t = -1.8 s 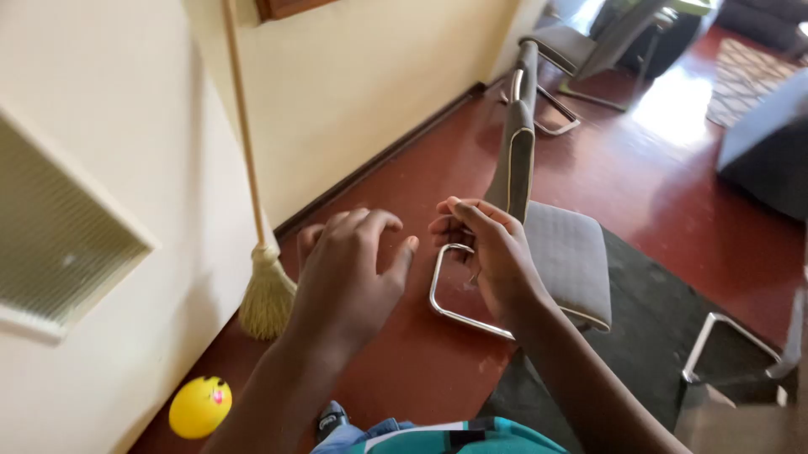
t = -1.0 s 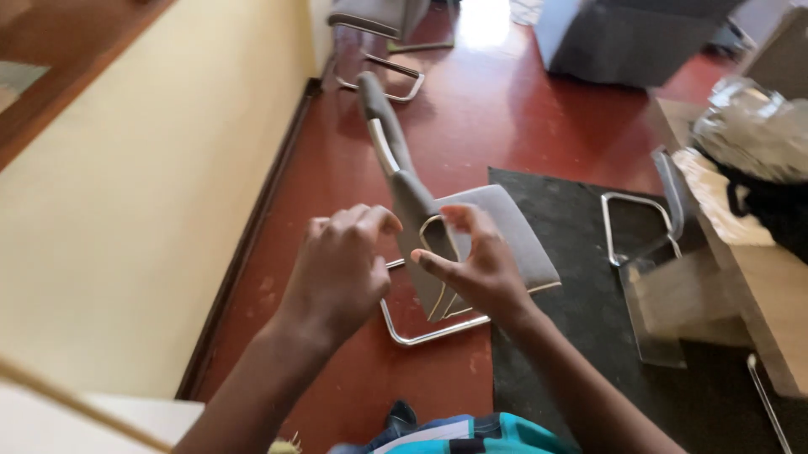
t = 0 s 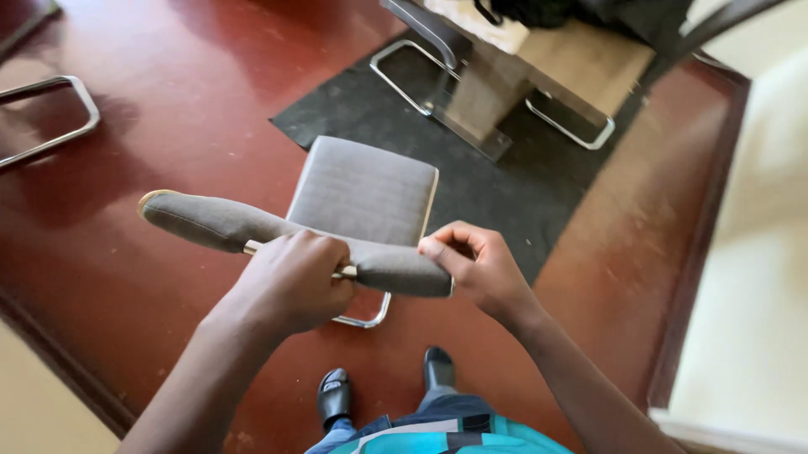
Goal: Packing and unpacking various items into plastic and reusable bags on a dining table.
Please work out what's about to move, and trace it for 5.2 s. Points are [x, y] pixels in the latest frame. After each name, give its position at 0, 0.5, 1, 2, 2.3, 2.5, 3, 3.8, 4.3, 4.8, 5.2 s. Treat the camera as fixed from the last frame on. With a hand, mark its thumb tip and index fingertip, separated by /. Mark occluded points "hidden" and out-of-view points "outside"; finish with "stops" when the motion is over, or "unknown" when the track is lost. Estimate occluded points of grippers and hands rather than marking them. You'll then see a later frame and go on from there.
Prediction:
grey dining chair with chrome legs: [353, 221] [360, 226] [364, 251] [466, 237] [542, 210] [573, 208] [585, 212] [602, 195] [632, 150] [607, 155] [612, 147]
left hand: [337, 284]/[331, 282] [389, 294]/[372, 290] [458, 320]/[439, 321] [597, 311]/[573, 308] [656, 264]/[641, 260] [682, 241]/[665, 236] [701, 197]/[688, 196] outside/[782, 183] outside outside/[788, 125] outside
right hand: [428, 245]/[423, 252] [477, 258]/[452, 262] [535, 267]/[507, 282] [705, 292]/[669, 308] [786, 271]/[746, 285] [804, 252]/[765, 264] [799, 214]/[769, 227] outside outside outside outside

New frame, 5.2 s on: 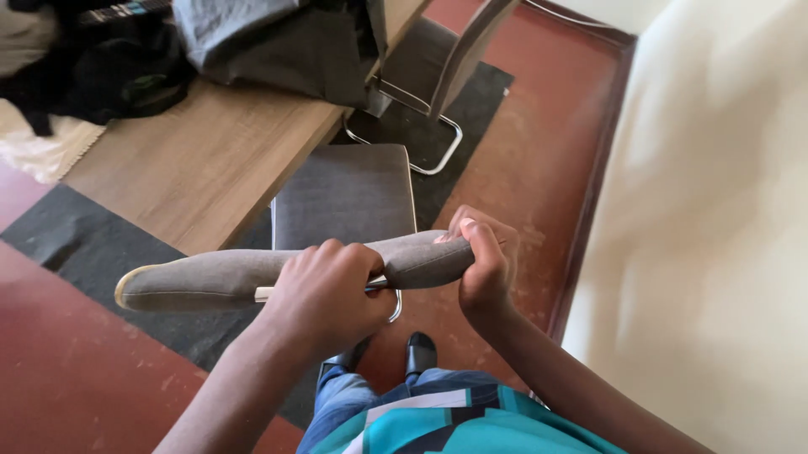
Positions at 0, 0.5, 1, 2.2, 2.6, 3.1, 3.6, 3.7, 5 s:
grey dining chair with chrome legs: [341, 230] [370, 215] [376, 173] [377, 142] [390, 121] [405, 114] [412, 105] stops
left hand: [384, 294]/[365, 294] [455, 258]/[431, 267] [463, 181]/[445, 189] [467, 121]/[450, 135] [494, 87]/[471, 99] [503, 53]/[479, 69] [512, 40]/[495, 57] [511, 44]/[485, 65] [521, 48]/[493, 73]
right hand: [471, 224]/[455, 253] [511, 162]/[495, 193] [496, 93]/[483, 124] [480, 47]/[476, 78] [489, 24]/[486, 54] outside/[493, 13] outside/[490, 7] outside/[492, 7] outside/[495, 6]

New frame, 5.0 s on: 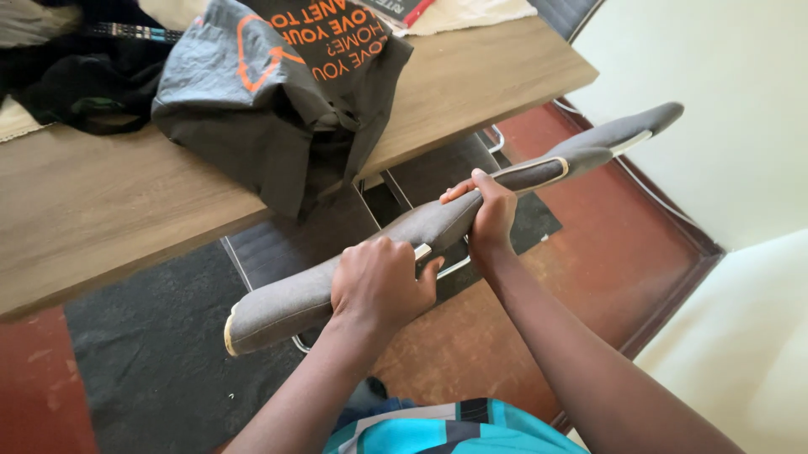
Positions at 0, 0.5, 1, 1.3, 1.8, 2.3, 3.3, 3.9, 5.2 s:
grey dining chair with chrome legs: [323, 255] [304, 265] outside stops
left hand: [440, 266]/[401, 273] [414, 271]/[379, 247] outside outside outside unknown
right hand: [481, 171]/[455, 195] [449, 183]/[449, 193] [36, 426]/outside outside outside outside unknown

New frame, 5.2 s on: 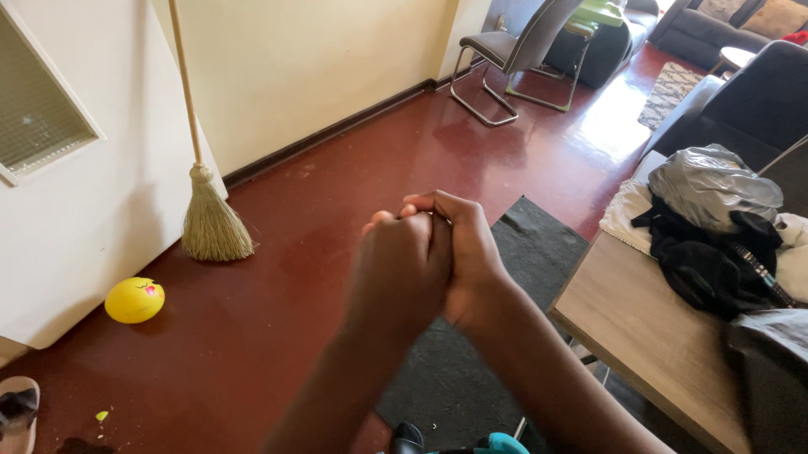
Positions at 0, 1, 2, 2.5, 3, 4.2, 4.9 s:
left hand: [437, 214]/[429, 247] [411, 181]/[437, 215] [393, 187]/[421, 207] [392, 191]/[411, 207] [377, 191]/[397, 209] [434, 185]/[417, 235] [338, 206]/[358, 248]
right hand: [416, 196]/[412, 216] [416, 198]/[411, 230] [399, 209]/[389, 232] [395, 213]/[381, 234] [384, 217]/[371, 260] [381, 220]/[348, 231] [420, 192]/[352, 217]

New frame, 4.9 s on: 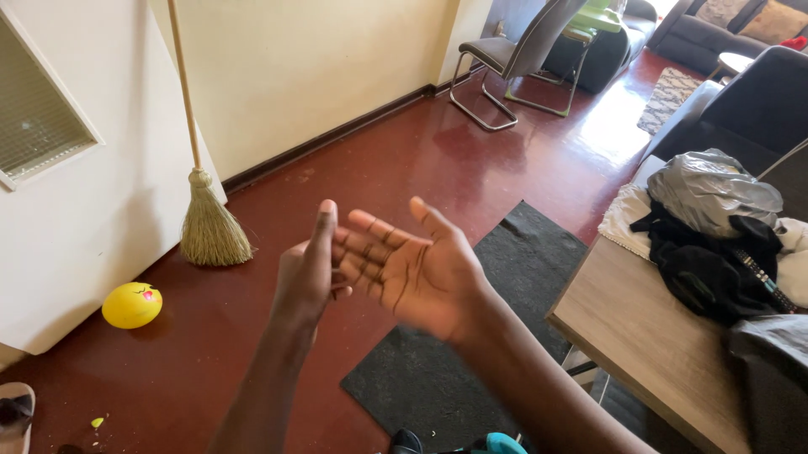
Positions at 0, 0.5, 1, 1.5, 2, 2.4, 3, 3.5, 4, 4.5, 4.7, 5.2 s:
left hand: [333, 211]/[354, 253] [385, 192]/[420, 217] [413, 202]/[430, 230] [448, 186]/[460, 215] [471, 158]/[498, 182] [448, 163]/[491, 177] [452, 79]/[491, 103] [403, 35]/[424, 50] [397, 12]/[406, 20] outside/[440, 16] outside/[456, 4] outside
right hand: [415, 197]/[347, 222] [397, 196]/[367, 231] [383, 203]/[383, 256] [424, 178]/[410, 228] [467, 163]/[449, 218] [473, 162]/[466, 206] [494, 88]/[467, 98] [432, 39]/[413, 39] [448, 34]/[434, 32] outside/[424, 3] [441, 4]/[429, 20] outside

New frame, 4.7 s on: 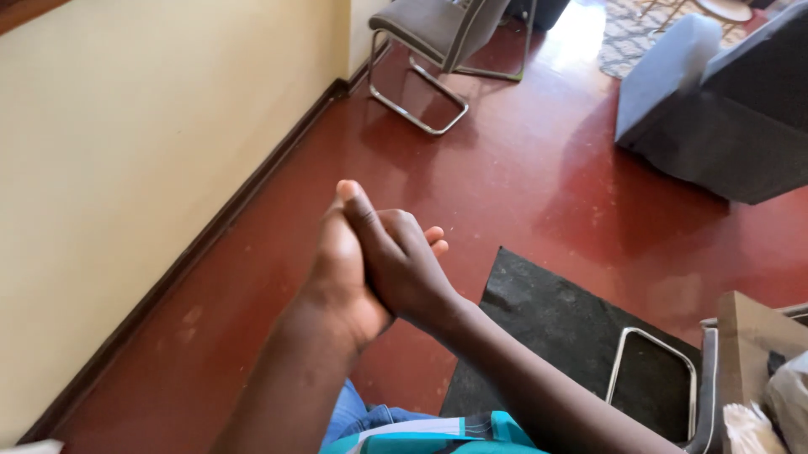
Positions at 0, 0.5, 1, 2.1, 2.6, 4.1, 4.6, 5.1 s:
grey dining chair with chrome legs: [442, 38] [442, 38] [442, 38] [442, 38] [442, 38] [464, 48] [471, 64] [474, 90]
left hand: [337, 184]/[414, 212] outside/[411, 28] outside outside outside outside outside outside
right hand: [371, 206]/[348, 241] [392, 10]/[382, 25] outside outside outside outside outside outside

